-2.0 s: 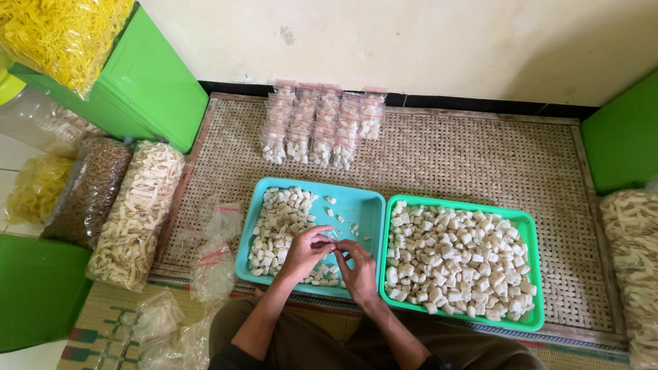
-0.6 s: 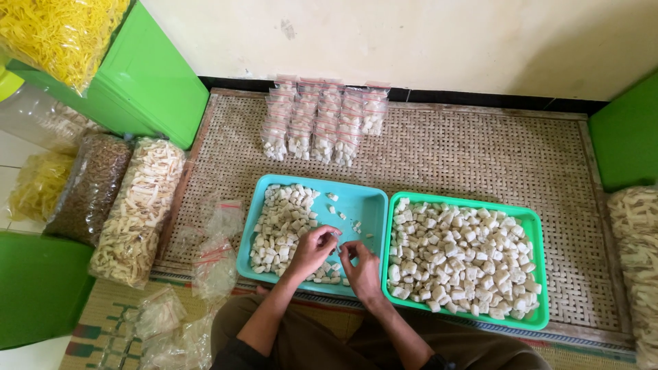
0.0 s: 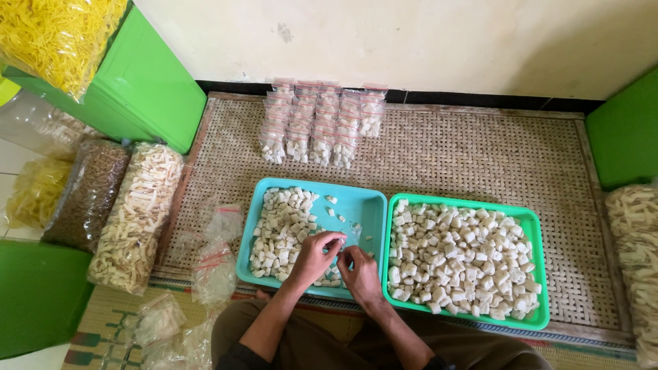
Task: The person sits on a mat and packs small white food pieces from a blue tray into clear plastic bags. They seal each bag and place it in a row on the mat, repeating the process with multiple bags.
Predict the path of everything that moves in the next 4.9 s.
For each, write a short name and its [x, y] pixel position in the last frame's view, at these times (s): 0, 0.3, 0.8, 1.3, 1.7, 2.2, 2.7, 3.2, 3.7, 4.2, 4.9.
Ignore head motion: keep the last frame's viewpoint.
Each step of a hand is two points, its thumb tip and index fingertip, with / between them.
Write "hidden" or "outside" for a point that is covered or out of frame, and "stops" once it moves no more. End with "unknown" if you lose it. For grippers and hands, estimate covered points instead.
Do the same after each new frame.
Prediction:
small clear zip bag: [347, 239] [350, 239] [351, 236] [350, 239] [354, 235] [312, 212] [309, 201] [311, 204] [322, 197] [327, 200] [363, 235]
left hand: [343, 244]/[346, 236] [345, 245]/[347, 239] [344, 244]/[347, 237] [347, 247]/[348, 241] [340, 245]/[344, 236] [305, 210]/[310, 205] [295, 203]/[299, 191] [291, 200]/[297, 190] [299, 200]/[305, 193] [311, 204]/[311, 200] [357, 232]/[356, 236]
right hand: [342, 256]/[342, 257] [341, 258]/[343, 261] [350, 253]/[347, 256] [344, 252]/[350, 257] [352, 252]/[356, 258] [351, 240]/[359, 239] [325, 265]/[323, 248] [318, 259]/[316, 254] [320, 258]/[314, 249] [315, 257]/[316, 253] [366, 242]/[367, 235]

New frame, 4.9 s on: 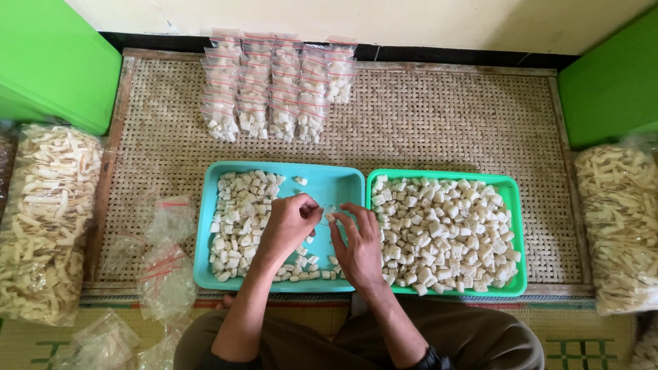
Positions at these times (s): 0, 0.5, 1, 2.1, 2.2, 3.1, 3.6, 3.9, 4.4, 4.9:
small clear zip bag: [329, 215] [330, 215] [330, 216] [329, 219] [329, 218] [329, 224] [331, 223] [331, 224] stops
left hand: [321, 211]/[321, 216] [329, 212]/[324, 220] [329, 219]/[326, 217] [331, 216]/[327, 220] [332, 216]/[327, 220] [333, 218]/[328, 222] [333, 219]/[328, 224] [332, 219]/[328, 223] [334, 217]/[329, 223] [336, 222]/[334, 225]
right hand: [333, 222]/[334, 215] [327, 229]/[326, 218] [332, 232]/[330, 230] [332, 233]/[330, 226] [332, 233]/[331, 227] [334, 235]/[333, 231] [334, 236]/[333, 231] [333, 236]/[332, 230] [336, 236]/[339, 233] [339, 237]/[338, 232]

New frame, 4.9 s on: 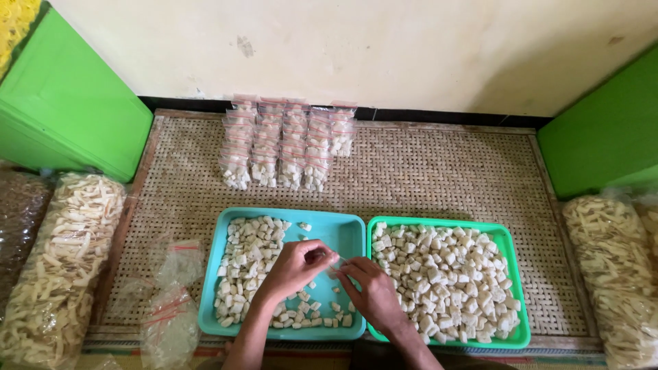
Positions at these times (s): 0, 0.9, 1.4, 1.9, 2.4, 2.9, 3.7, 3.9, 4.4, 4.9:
small clear zip bag: [335, 267] [277, 227] [296, 234] [316, 247] [323, 252] [322, 246] [341, 256] [341, 259] [338, 261] [343, 265]
small white food piece: hidden hidden hidden [339, 226] [332, 238] [316, 257] hidden hidden hidden hidden
left hand: [337, 261]/[335, 265] [304, 224]/[288, 217] [300, 226]/[297, 207] [308, 228]/[329, 221] [325, 239]/[342, 229] [304, 228]/[334, 224] [331, 245]/[346, 225] [331, 250]/[349, 232] [333, 247]/[349, 230] [342, 247]/[360, 231]
right hand: [339, 277]/[339, 272] [326, 290]/[324, 280] [306, 283]/[306, 279] [340, 230]/[344, 224] [330, 243]/[334, 236] [374, 250]/[374, 244] [368, 256]/[375, 249] [362, 253]/[371, 238] [346, 281]/[339, 251] [353, 273]/[346, 273]

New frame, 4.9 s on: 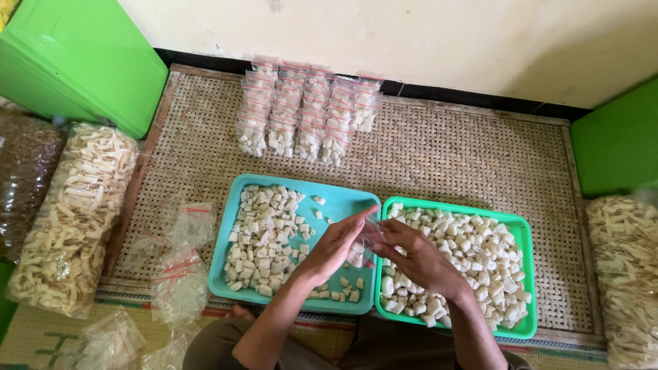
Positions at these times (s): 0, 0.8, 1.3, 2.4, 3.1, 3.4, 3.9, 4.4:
small clear zip bag: [364, 241] [373, 228] [375, 227] [377, 231] [375, 239] [374, 247] [310, 196] [306, 198]
left hand: [367, 222]/[385, 207] [376, 252]/[376, 219] [359, 224]/[369, 223] [359, 226]/[366, 226] [360, 223]/[369, 227] [369, 232]/[375, 236] [289, 178]/[307, 176] [286, 176]/[302, 177]
right hand: [374, 249]/[366, 248] [393, 243]/[376, 242] [395, 241]/[377, 228] [378, 254]/[376, 245] [373, 257]/[366, 244] [371, 269]/[359, 250] [354, 240]/[353, 222] [305, 249]/[308, 245]

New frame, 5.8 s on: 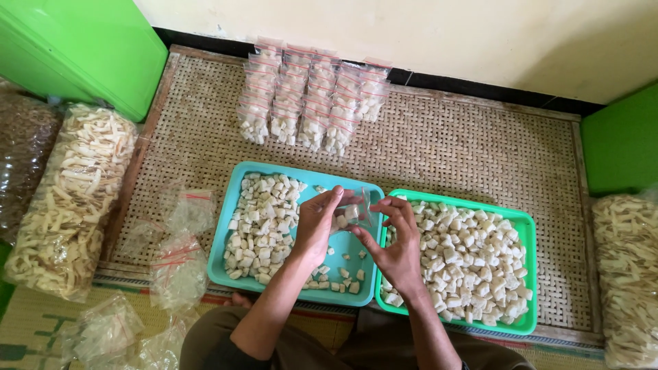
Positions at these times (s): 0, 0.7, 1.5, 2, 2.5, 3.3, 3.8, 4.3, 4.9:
small clear zip bag: [353, 211] [362, 221] [357, 245] [356, 248] [351, 211] [291, 175] [334, 198] [359, 217] [360, 220]
small white food piece: hidden hidden hidden hidden hidden hidden [388, 208] [379, 213] [363, 214]
left hand: [343, 186]/[355, 192] [364, 204]/[375, 205] [364, 214]/[371, 220] [369, 231]/[376, 233] [337, 187]/[354, 206] [264, 162]/[283, 173] [314, 180]/[327, 186] [350, 200]/[362, 208] [370, 214]/[373, 222]
right hand: [356, 228]/[373, 208] [378, 231]/[368, 232] [380, 254]/[378, 270] [375, 261]/[360, 265] [363, 244]/[368, 252] [301, 219]/[306, 214] [388, 217]/[398, 208] [378, 221]/[386, 216] [367, 236]/[372, 215]

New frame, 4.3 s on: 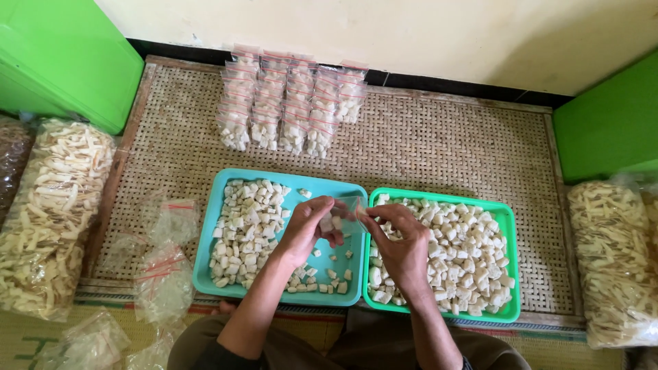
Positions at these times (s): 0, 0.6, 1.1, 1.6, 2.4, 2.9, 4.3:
small clear zip bag: [342, 216] [344, 219] [347, 222] [343, 219] [273, 178] [274, 181] [338, 220]
small white food piece: [361, 211] [345, 213] [340, 220] hidden hidden hidden hidden
small white food piece: hidden hidden hidden hidden hidden [286, 223] [347, 216]
left hand: [333, 200]/[345, 207] [352, 212]/[356, 220] [344, 200]/[360, 212] [338, 195]/[345, 216] [246, 166]/[273, 156] [247, 167]/[272, 158] [336, 201]/[352, 201]
right hand: [361, 219]/[368, 213] [352, 235]/[355, 214] [345, 238]/[348, 220] [355, 237]/[355, 214] [283, 242]/[281, 236] [283, 228]/[290, 221] [346, 234]/[359, 215]

